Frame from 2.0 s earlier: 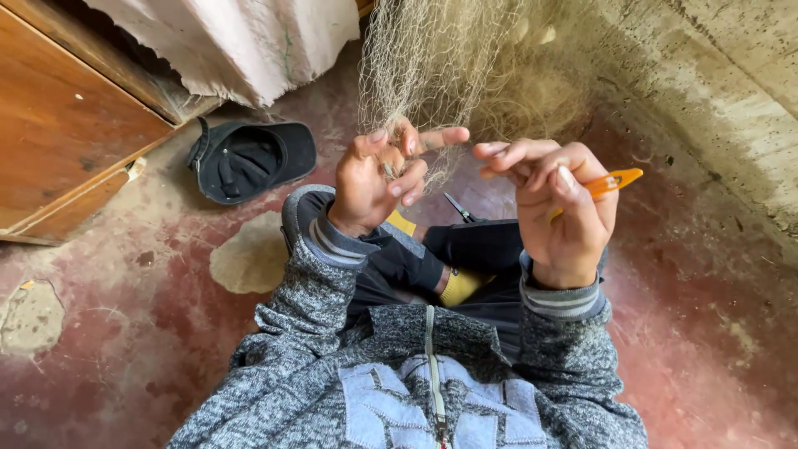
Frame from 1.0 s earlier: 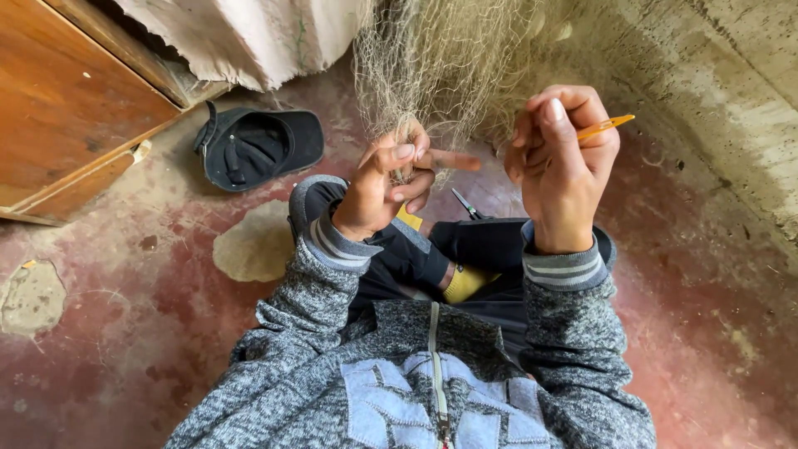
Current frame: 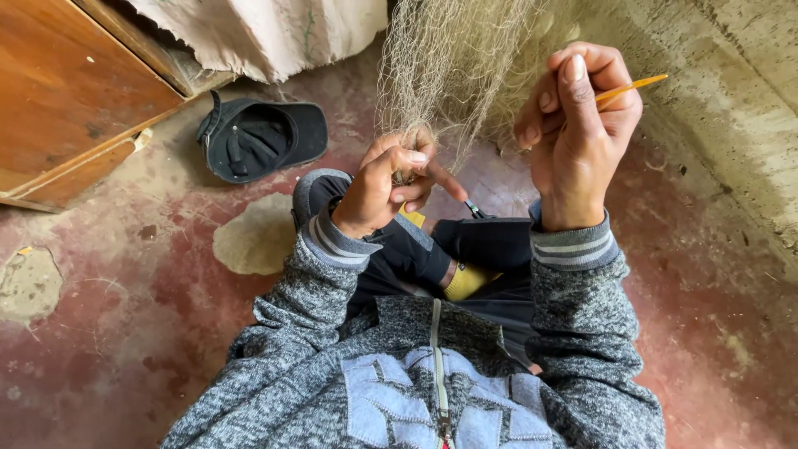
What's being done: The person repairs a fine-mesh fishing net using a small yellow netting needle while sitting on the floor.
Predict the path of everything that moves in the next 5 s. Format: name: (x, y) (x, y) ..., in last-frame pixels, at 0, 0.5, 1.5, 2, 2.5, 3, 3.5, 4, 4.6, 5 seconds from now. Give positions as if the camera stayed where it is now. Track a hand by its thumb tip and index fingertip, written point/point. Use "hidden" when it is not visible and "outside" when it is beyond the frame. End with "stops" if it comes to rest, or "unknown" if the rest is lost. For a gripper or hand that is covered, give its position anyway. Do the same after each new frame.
yellow netting needle: (611, 95) (513, 192) (489, 232) (495, 232) (511, 170) (517, 175) (534, 172) (547, 168) (533, 168) (551, 185)
fine-mesh fishing net: (449, 65) (451, 68) (456, 70) (464, 67) (455, 63) (460, 65) (485, 63) (498, 76) (476, 78) (471, 49)
left hand: (422, 160)/(419, 163) (426, 154)/(430, 166) (449, 166)/(453, 179) (452, 163)/(456, 177) (427, 150)/(440, 165) (408, 133)/(425, 133) (438, 143)/(444, 149) (440, 153)/(456, 151) (415, 172)/(444, 162) (405, 166)/(431, 165)
right hand: (574, 59)/(555, 70) (477, 188)/(477, 175) (460, 210)/(447, 203) (458, 212)/(448, 202) (479, 158)/(465, 161) (489, 159)/(474, 164) (506, 157)/(491, 160) (524, 152)/(510, 157) (507, 154)/(493, 161) (534, 166)/(543, 134)

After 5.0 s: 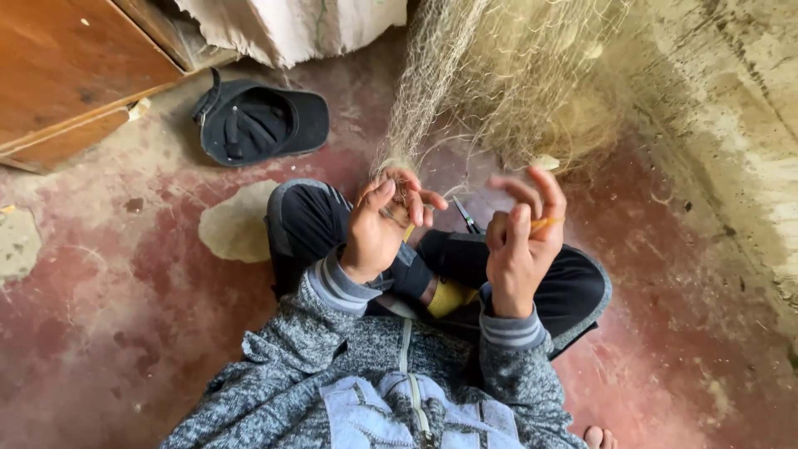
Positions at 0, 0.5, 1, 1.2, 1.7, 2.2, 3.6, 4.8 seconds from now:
yellow netting needle: (539, 226) (503, 249) (450, 181) (438, 179) (423, 196) (420, 277) (450, 159) (469, 267)
fine-mesh fishing net: (471, 72) (458, 81) (443, 79) (435, 79) (443, 83) (436, 82) (418, 96) (427, 90)
left hand: (389, 185)/(417, 188) (389, 179)/(409, 180) (377, 172)/(403, 174) (373, 172)/(399, 173) (380, 180)/(408, 180) (383, 178)/(400, 178) (379, 182)/(382, 179) (380, 184)/(383, 177)
right hand: (524, 204)/(538, 171) (536, 272)/(490, 213) (459, 176)/(448, 177) (448, 175)/(439, 175) (438, 188)/(431, 181) (413, 291)/(418, 303) (453, 145)/(448, 157) (455, 264)/(463, 255)

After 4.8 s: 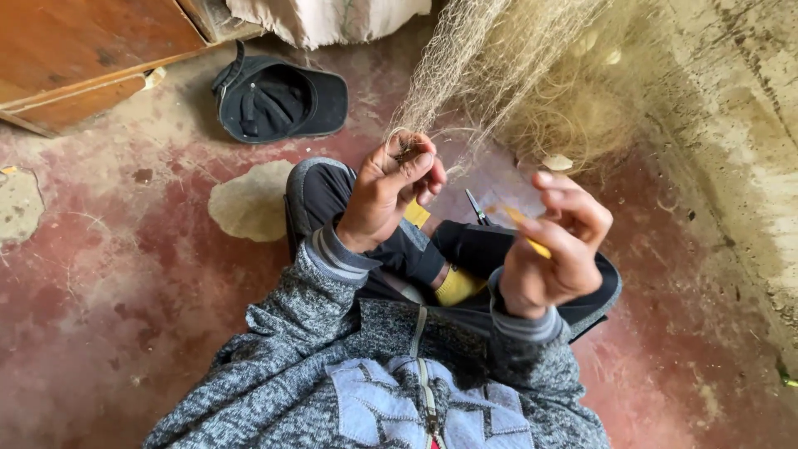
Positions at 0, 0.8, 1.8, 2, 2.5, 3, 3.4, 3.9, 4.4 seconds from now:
yellow netting needle: (530, 234) (560, 202) (559, 19) (573, 24) (621, 69) (627, 58) (627, 97) (580, 238) (652, 200)
fine-mesh fishing net: (486, 62) (464, 78) (453, 75) (447, 77) (450, 84) (446, 84) (436, 84) (453, 88) (455, 90)
left hand: (428, 155)/(430, 149) (400, 153)/(407, 160) (394, 167)/(398, 178) (386, 166)/(390, 180) (383, 176)/(382, 194) (382, 175)/(376, 190) (386, 177)/(378, 196) (382, 174)/(380, 195) (394, 176)/(376, 191)
right hand: (517, 230)/(523, 223) (533, 210)/(533, 205) outside/(512, 8) outside (589, 54)/(576, 66) (593, 40)/(581, 55) (592, 75)/(576, 89) (528, 204)/(526, 207) (615, 173)/(604, 179)

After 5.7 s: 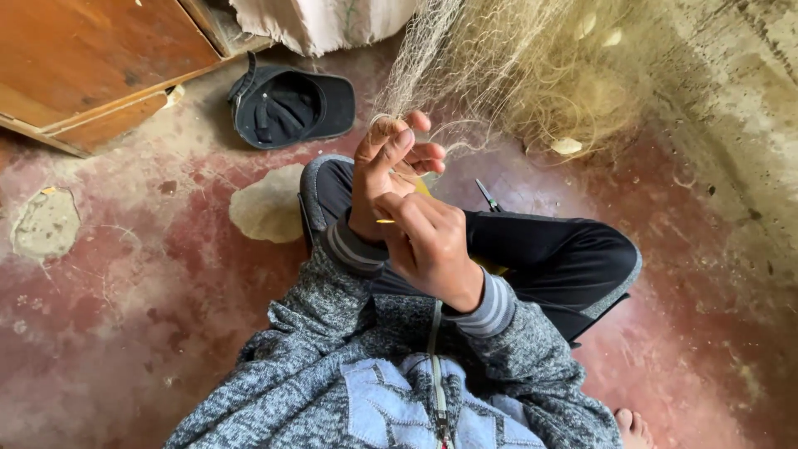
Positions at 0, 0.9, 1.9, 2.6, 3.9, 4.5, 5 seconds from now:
yellow netting needle: (389, 222) (404, 238) (383, 324) (327, 249) (470, 151) (452, 161) (584, 228)
fine-mesh fishing net: (474, 60) (482, 59) (492, 69) (498, 75) (482, 64) (483, 64) (477, 62)
left hand: (407, 134)/(404, 139) (411, 133)/(415, 155) (423, 147)/(416, 162) (447, 170)/(435, 165) (429, 145)/(426, 141) (436, 149)/(433, 145) (410, 132)/(419, 141)
right hand: (389, 212)/(380, 210) (409, 226)/(393, 225) (396, 297)/(369, 290) (339, 233)/(338, 228) (474, 153)/(462, 144) (462, 165)/(452, 149) (598, 232)/(605, 225)

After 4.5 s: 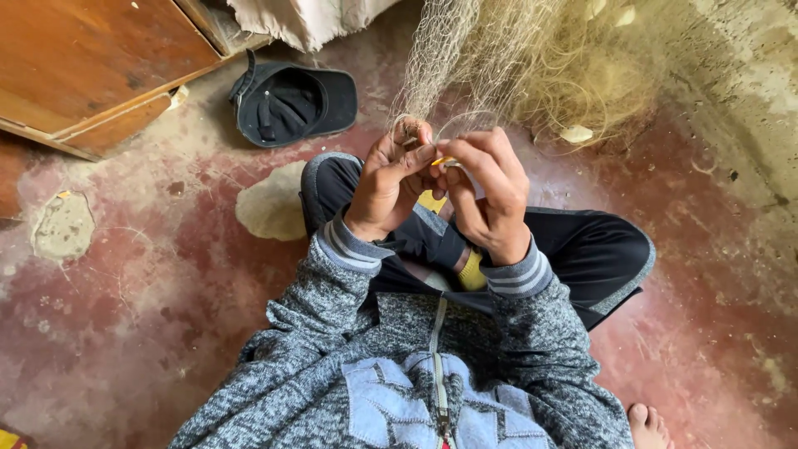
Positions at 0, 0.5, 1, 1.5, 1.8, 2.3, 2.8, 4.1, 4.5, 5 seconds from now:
yellow netting needle: (444, 161) (583, 229) (502, 224) (481, 170) (461, 166) (516, 182) (450, 260) (559, 271) (554, 265) (533, 259)
fine-mesh fishing net: (476, 56) (468, 55) (466, 55) (469, 54) (468, 55) (470, 53) (466, 66) stops
left hand: (430, 147)/(427, 143) (400, 131)/(411, 140) (388, 127)/(405, 136) (391, 139)/(408, 150) (390, 136)/(407, 146) (390, 132)/(413, 128) (421, 127)/(441, 137) (432, 135)/(439, 144) (421, 120)/(427, 127) (415, 89)/(431, 108)
right hand: (454, 164)/(443, 148) (598, 233)/(605, 225) (475, 230)/(467, 214) (449, 144)/(459, 118) (445, 133)/(444, 122) (499, 159)/(492, 145) (433, 248)/(428, 246) (533, 256)/(526, 254) (532, 248)/(524, 251) (513, 245)/(504, 248)

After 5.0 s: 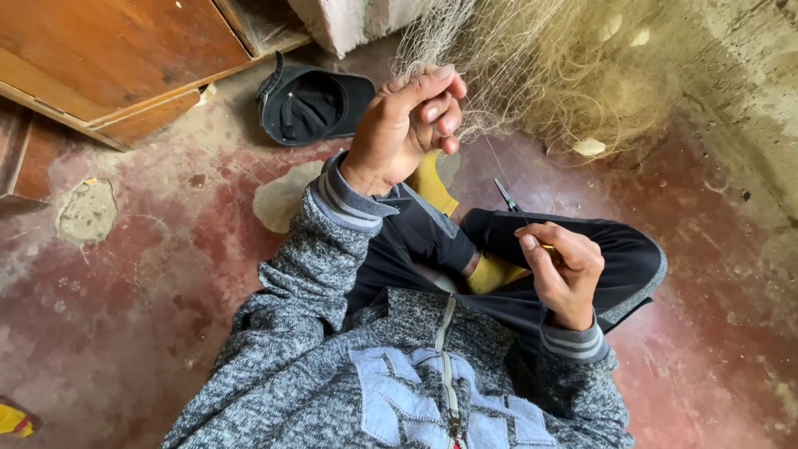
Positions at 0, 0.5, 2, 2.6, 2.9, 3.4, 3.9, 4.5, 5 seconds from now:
yellow netting needle: (547, 248) (533, 244) (664, 184) (726, 113) (737, 108) (781, 89) (625, 157) (549, 116) (506, 85)
fine-mesh fishing net: (489, 52) (486, 53) (475, 49) (485, 39) (494, 38) (504, 38) (488, 32) (487, 9) outside
left hand: (445, 74)/(459, 93) (444, 83)/(458, 86) (422, 91)/(427, 102) (464, 122)/(463, 120) (473, 123)/(476, 106) (478, 121)/(472, 125) (431, 86)/(440, 87) (416, 70)/(441, 76) (438, 67)/(460, 75)
right hand: (528, 234)/(519, 238) (514, 230)/(506, 230) (632, 175)/(611, 169) (691, 96)/(657, 97) (696, 88)/(662, 91) (745, 66)/(706, 76) (648, 132)/(633, 116) (553, 115)/(536, 103) (507, 87)/(487, 84)

